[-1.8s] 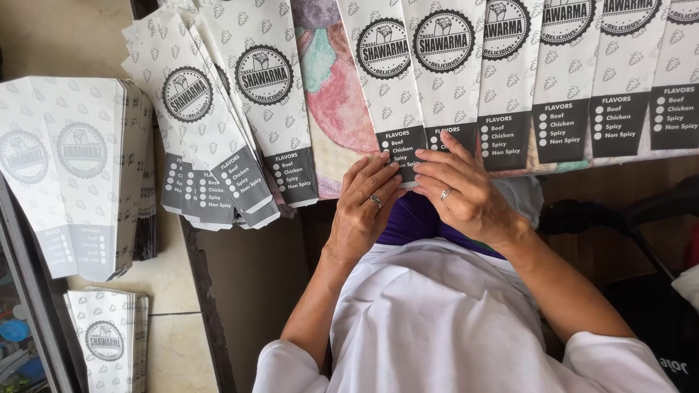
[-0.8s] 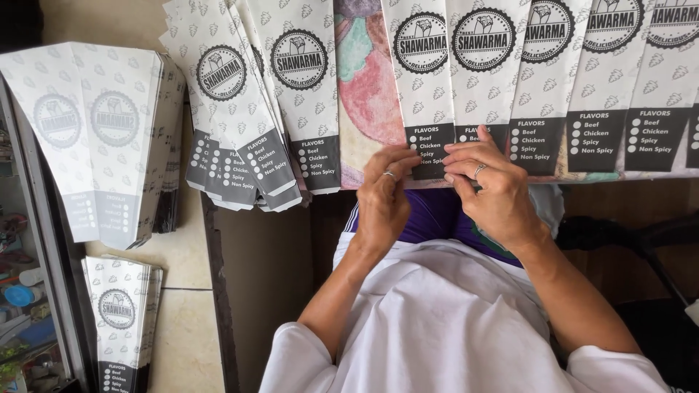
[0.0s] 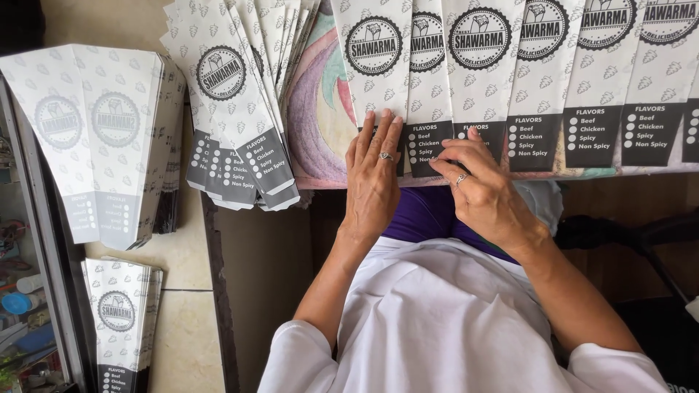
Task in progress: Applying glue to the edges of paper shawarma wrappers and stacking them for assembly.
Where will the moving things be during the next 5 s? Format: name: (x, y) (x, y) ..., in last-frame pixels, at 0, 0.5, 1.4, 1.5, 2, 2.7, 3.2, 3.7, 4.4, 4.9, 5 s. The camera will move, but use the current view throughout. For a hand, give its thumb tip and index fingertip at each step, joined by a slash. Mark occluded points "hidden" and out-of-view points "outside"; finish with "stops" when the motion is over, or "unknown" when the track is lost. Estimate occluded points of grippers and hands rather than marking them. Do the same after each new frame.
white and black shawarma wrapper: (233, 98) (233, 98) (233, 98) (233, 98) (233, 98) (243, 100) (340, 78) (330, 75) stops
left hand: (394, 151)/(398, 118) (388, 189)/(380, 178) (370, 169)/(374, 163) (366, 168)/(374, 160) (309, 150)/(274, 133) (252, 147)/(241, 154) (338, 155)/(343, 130) (339, 160)/(335, 143) (334, 176)/(332, 172) (340, 169)/(327, 161) (327, 168)/(329, 161)
right hand: (448, 171)/(433, 163) (395, 183)/(394, 175) (394, 170)/(397, 172) (395, 170)/(398, 172) (394, 172)/(397, 173) (393, 172)/(397, 175) (395, 171)/(394, 170) (392, 172)/(381, 168) (343, 173)/(348, 173) (351, 169)/(350, 167) (352, 169)/(350, 168)

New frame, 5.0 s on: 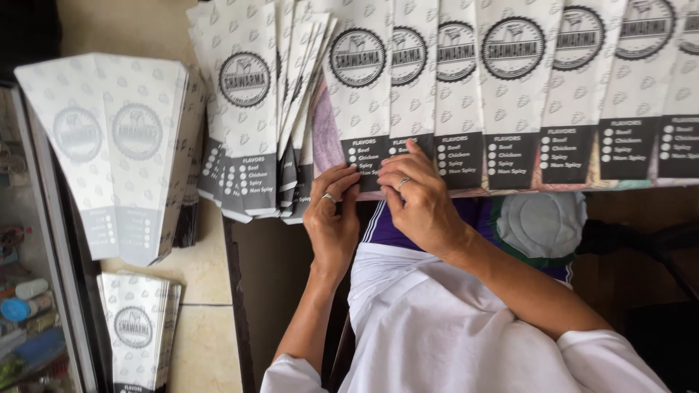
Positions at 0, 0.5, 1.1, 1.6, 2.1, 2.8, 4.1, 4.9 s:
left hand: (357, 183)/(360, 177) (348, 192)/(370, 172) (368, 187)/(388, 172) (493, 155)/(526, 146) outside outside outside outside
right hand: (381, 183)/(380, 183) (428, 180)/(422, 171) (473, 154)/(482, 138) outside outside outside outside outside

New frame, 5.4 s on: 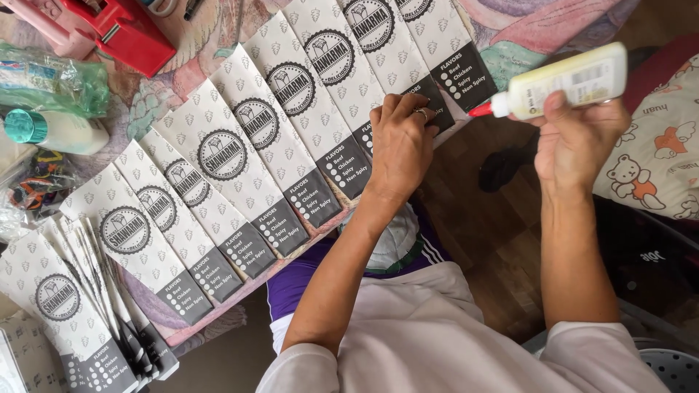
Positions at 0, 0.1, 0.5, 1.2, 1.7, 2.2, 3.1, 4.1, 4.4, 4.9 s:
glue bottle with red nozzle: (559, 84) (538, 89) (485, 117) (512, 104) (487, 117) (482, 116) (469, 131) (464, 134) (445, 143) (442, 143)
left hand: (432, 129)/(431, 115) (434, 137)/(430, 115) (432, 153)/(431, 113) (448, 137)/(431, 115) (439, 132)/(429, 115) (425, 131)/(430, 114) (399, 174)/(390, 149) (397, 161)/(392, 149) (381, 158)/(390, 146) (395, 161)/(391, 146)
right hand: (549, 91)/(570, 71) (524, 100)/(548, 81) (465, 132)/(494, 100) (494, 117)/(527, 83) (470, 129)/(497, 101) (466, 128)/(490, 103) (454, 145)/(477, 118) (449, 145)/(469, 123) (431, 156)/(453, 131) (429, 156)/(449, 129)

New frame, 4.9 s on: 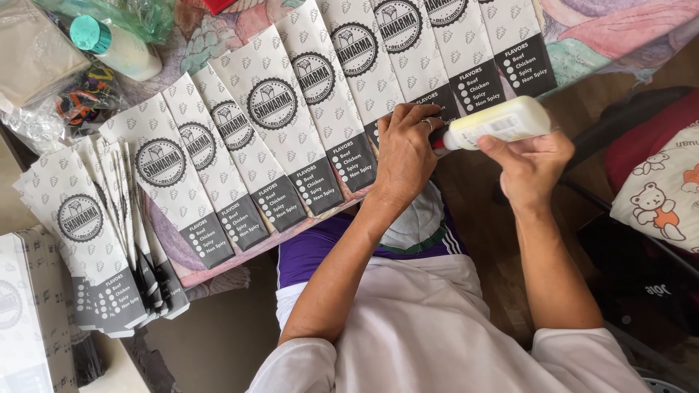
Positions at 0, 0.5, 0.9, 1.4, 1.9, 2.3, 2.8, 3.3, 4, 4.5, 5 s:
glue bottle with red nozzle: (497, 124) (521, 120) (457, 139) (493, 129) (458, 140) (448, 141) (483, 129) (408, 159) (422, 158) (436, 150) (433, 144)
left hand: (442, 139)/(440, 124) (396, 145)/(400, 150) (405, 179)/(400, 153) (403, 160)/(403, 148) (378, 160)/(402, 149) (383, 153)/(402, 156) (356, 157)/(361, 152) (367, 199)/(358, 169) (362, 181)/(360, 170) (343, 179)/(360, 168) (342, 183)/(359, 166)
right hand: (482, 136)/(505, 112) (507, 129)/(532, 105) (442, 155)/(465, 129) (479, 140)/(500, 122) (447, 151)/(468, 128) (434, 154)/(458, 129) (470, 141)/(492, 115) (397, 174)/(413, 150) (411, 170)/(431, 145) (425, 163)/(442, 140) (425, 158)/(442, 130)

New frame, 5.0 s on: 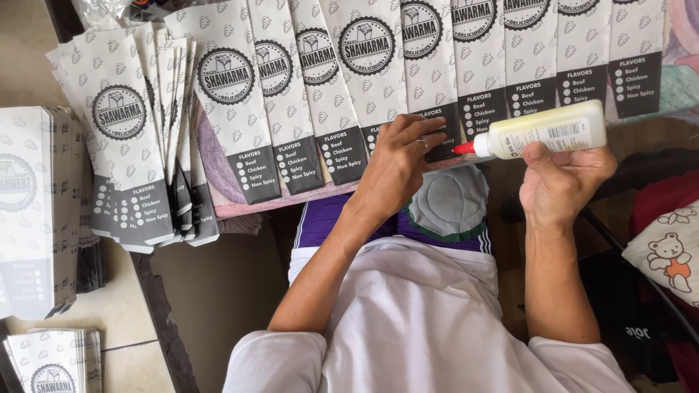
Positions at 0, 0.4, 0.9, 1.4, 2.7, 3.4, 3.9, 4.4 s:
glue bottle with red nozzle: (541, 132) (479, 144) (466, 149) (443, 155) (509, 142) (395, 158) (432, 151) (387, 163)
left hand: (420, 151)/(447, 137) (394, 173)/(392, 158) (384, 182)/(393, 153) (388, 189)/(392, 155) (376, 159)/(399, 147) (345, 198)/(346, 170) (348, 183)/(344, 169) (326, 173)/(343, 172)
right hand: (530, 144)/(552, 121) (466, 155)/(483, 138) (452, 163)/(472, 139) (436, 171)/(455, 147) (502, 154)/(522, 126) (387, 173)/(403, 151) (421, 164)/(438, 139) (380, 180)/(397, 156)

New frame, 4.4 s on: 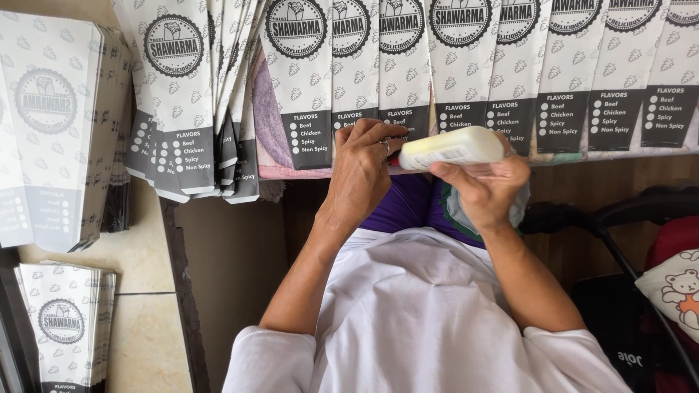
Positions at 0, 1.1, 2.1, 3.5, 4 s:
glue bottle with red nozzle: (451, 148) (382, 144) (425, 145) (375, 142) (361, 146)
left hand: (386, 148)/(406, 150) (349, 179)/(351, 151) (328, 154)/(353, 151) (303, 172)/(304, 150) (277, 168)/(301, 150)
right hand: (439, 165)/(464, 143) (373, 164)/(392, 139) (415, 161)/(438, 137) (370, 160)/(387, 135) (353, 159)/(371, 136)

